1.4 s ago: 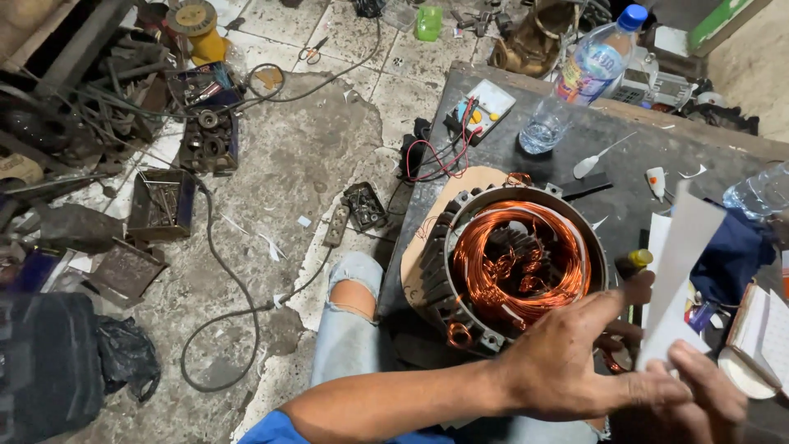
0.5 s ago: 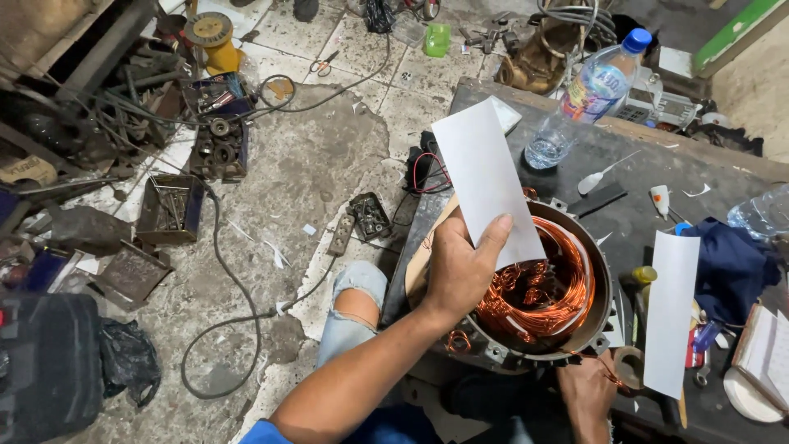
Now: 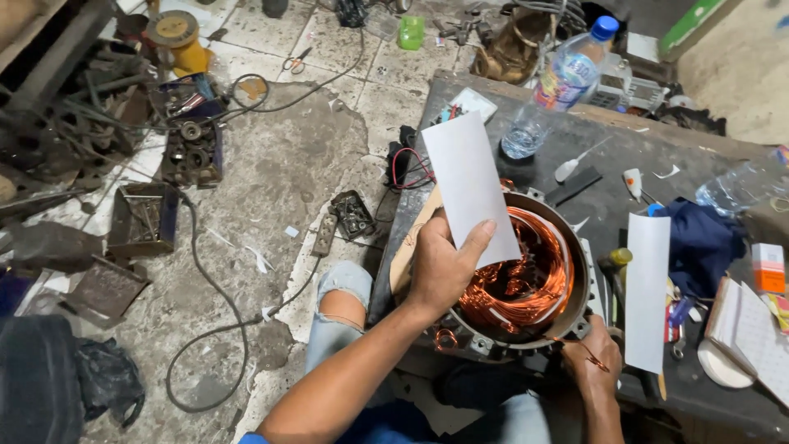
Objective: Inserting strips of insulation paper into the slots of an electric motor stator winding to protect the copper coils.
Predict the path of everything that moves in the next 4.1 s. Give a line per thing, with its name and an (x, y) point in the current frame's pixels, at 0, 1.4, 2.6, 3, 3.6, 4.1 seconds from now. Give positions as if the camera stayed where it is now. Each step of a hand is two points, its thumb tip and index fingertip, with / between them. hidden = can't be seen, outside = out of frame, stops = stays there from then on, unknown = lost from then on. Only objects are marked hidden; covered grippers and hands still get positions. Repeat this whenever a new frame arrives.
white insulation paper sheet: (471, 191) (488, 175) (549, 260) (528, 243) (516, 256) (512, 263)
large metal scissors: (609, 308) outside outside outside outside outside
left hand: (491, 225)/(484, 225) (481, 226)/(459, 212) (611, 293)/(595, 276) (598, 273)/(582, 253) (593, 279)/(572, 260) (587, 288)/(565, 265)
right hand: (563, 337)/(586, 327) (638, 374)/(647, 346) (633, 340)/(637, 333) (566, 361)/(586, 382) (560, 355)/(584, 371) (565, 355)/(586, 375)

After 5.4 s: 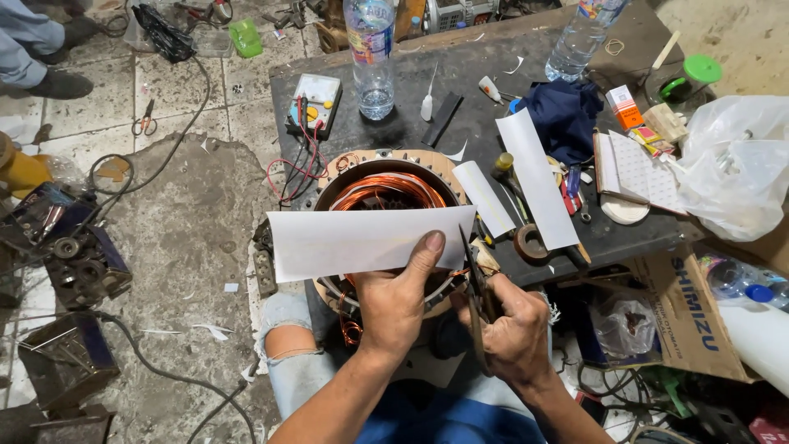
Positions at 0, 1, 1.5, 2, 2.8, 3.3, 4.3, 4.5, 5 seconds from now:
white insulation paper sheet: (371, 242) (392, 245) (413, 242) (418, 259) (439, 289) (444, 302) (455, 344) (453, 350) (446, 367)
large metal scissors: (476, 286) (490, 300) (500, 322) (496, 324) (501, 325) (497, 328) (500, 339) (499, 342) (504, 349)
left hand: (438, 237)/(427, 228) (458, 273)/(455, 282) (447, 269)/(447, 260) (441, 259)/(434, 249) (460, 282)/(458, 262) (452, 278)/(451, 285) (467, 314)/(443, 325) (467, 322)/(433, 339) (467, 343)/(431, 348)
right hand: (461, 300)/(481, 311) (468, 308)/(507, 327) (480, 322)/(515, 340) (478, 323)/(513, 344) (494, 325)/(520, 346) (493, 329)/(516, 348) (481, 341)/(507, 355) (480, 342)/(506, 358) (480, 351)/(511, 365)

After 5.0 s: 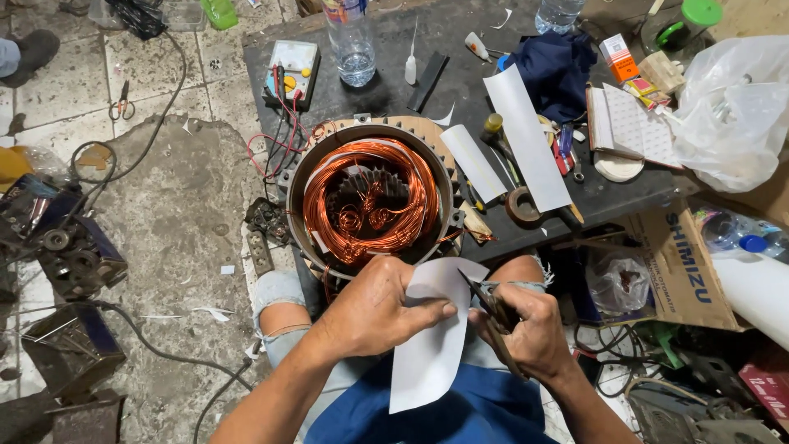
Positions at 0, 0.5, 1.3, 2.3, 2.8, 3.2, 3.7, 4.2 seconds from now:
white insulation paper sheet: (433, 333) (423, 353) (408, 372) (430, 266) (460, 239) (481, 238) (377, 154) (353, 148)
large metal scissors: (493, 312) (497, 317) (492, 323) (496, 296) (609, 192) (615, 159) (510, 200) (454, 266)
left hand: (454, 308)/(417, 315) (448, 330)/(428, 335) (440, 354)/(390, 329) (438, 243)/(432, 263) (402, 264)/(384, 258) (418, 282)/(433, 280) (406, 233)/(406, 190) (406, 227)/(391, 179)
right hand: (469, 316)/(501, 328) (469, 326)/(507, 333) (468, 334)/(512, 336) (463, 335)/(463, 320) (537, 207)/(534, 211) (541, 177)/(546, 178) (479, 233)/(485, 240) (424, 288)/(469, 287)

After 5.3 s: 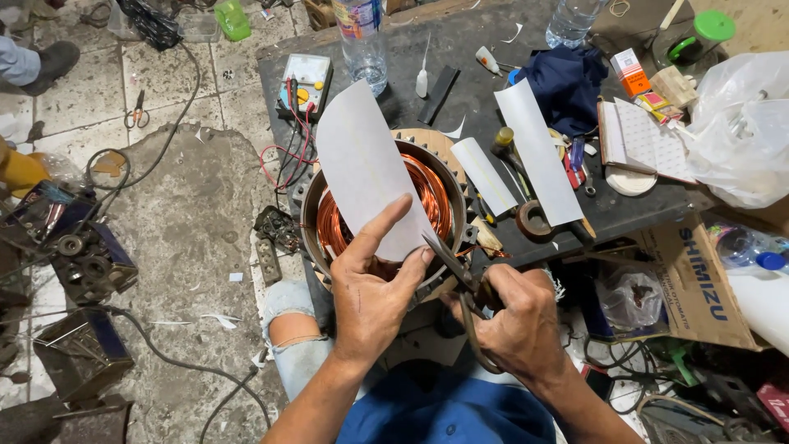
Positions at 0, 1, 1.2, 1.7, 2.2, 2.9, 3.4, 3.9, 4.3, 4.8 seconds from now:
white insulation paper sheet: (370, 173) (372, 178) (375, 178) (393, 205) (409, 222) (416, 231) (414, 239) (429, 260) stops
large metal scissors: (469, 284) (474, 291) (475, 294) (478, 298) (480, 296) (483, 303) (479, 307) (483, 303) (478, 293) (479, 303)
left hand: (427, 249)/(408, 199) (402, 219)/(391, 204) (403, 218)/(395, 242) (416, 228)/(409, 257) (429, 241)/(409, 276) (438, 251)/(429, 279) (417, 234)/(405, 241) (428, 249)/(430, 255) (432, 255)/(437, 263) (428, 249)/(423, 253)
right hand: (442, 291)/(484, 304) (448, 304)/(478, 321) (450, 306)/(482, 323) (449, 310)/(491, 323) (456, 310)/(495, 321) (456, 305)/(493, 322) (456, 314)/(483, 329) (457, 315)/(484, 325) (471, 329)/(493, 323) (454, 316)/(496, 330)

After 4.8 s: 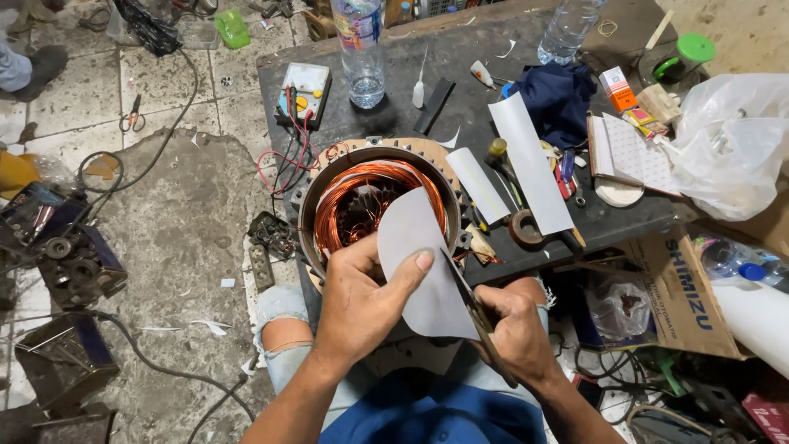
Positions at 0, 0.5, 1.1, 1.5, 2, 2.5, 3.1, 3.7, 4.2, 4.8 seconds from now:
white insulation paper sheet: (424, 266) (434, 294) (443, 305) (438, 310) (454, 327) (465, 337) (475, 342) (369, 246) (273, 236) (160, 270)
large metal scissors: (473, 308) (472, 303) (476, 307) (470, 309) (476, 304) (485, 305) (483, 294) (519, 293) (516, 234) (500, 225)
left hand: (425, 253)/(420, 258) (422, 253)/(422, 266) (429, 263)/(429, 274) (419, 252)/(424, 252) (431, 262)/(437, 258) (444, 271)/(449, 273) (455, 277)/(460, 277) (334, 212)/(336, 207) (208, 207)/(219, 206) (93, 258)/(94, 244)
right hand: (449, 321)/(489, 335) (455, 336)/(462, 334) (455, 322)/(480, 336) (447, 333)/(476, 343) (455, 326)/(476, 339) (457, 320)/(472, 334) (457, 316)/(465, 327) (491, 298)/(508, 301) (513, 256)/(539, 256) (498, 241)/(506, 224)

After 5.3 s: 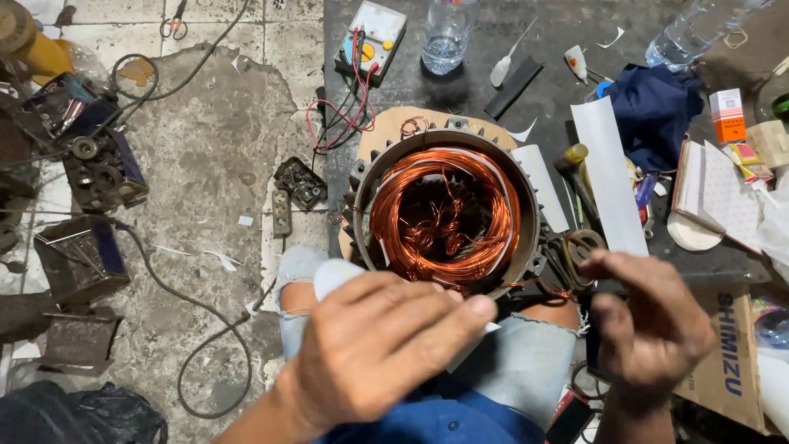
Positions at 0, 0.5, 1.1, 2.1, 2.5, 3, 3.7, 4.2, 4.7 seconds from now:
white insulation paper sheet: (339, 277) (524, 319) (586, 168) hidden hidden (560, 187) stops
left hand: (450, 328)/(479, 300) (463, 351)/(472, 274) (378, 182)/(377, 177) (353, 169)/(367, 170) (375, 171)/(376, 172) (387, 167)/(388, 167) (416, 162)/(414, 166) (416, 165)/(412, 167) (392, 183)/(397, 171)
right hand: (599, 304)/(608, 264) (586, 326)/(584, 308) (634, 218)/(666, 198) (420, 162)/(407, 151) (439, 164)/(415, 151) (445, 147)/(452, 161) (457, 152)/(465, 164) (468, 157)/(456, 161) (565, 192)/(544, 175)

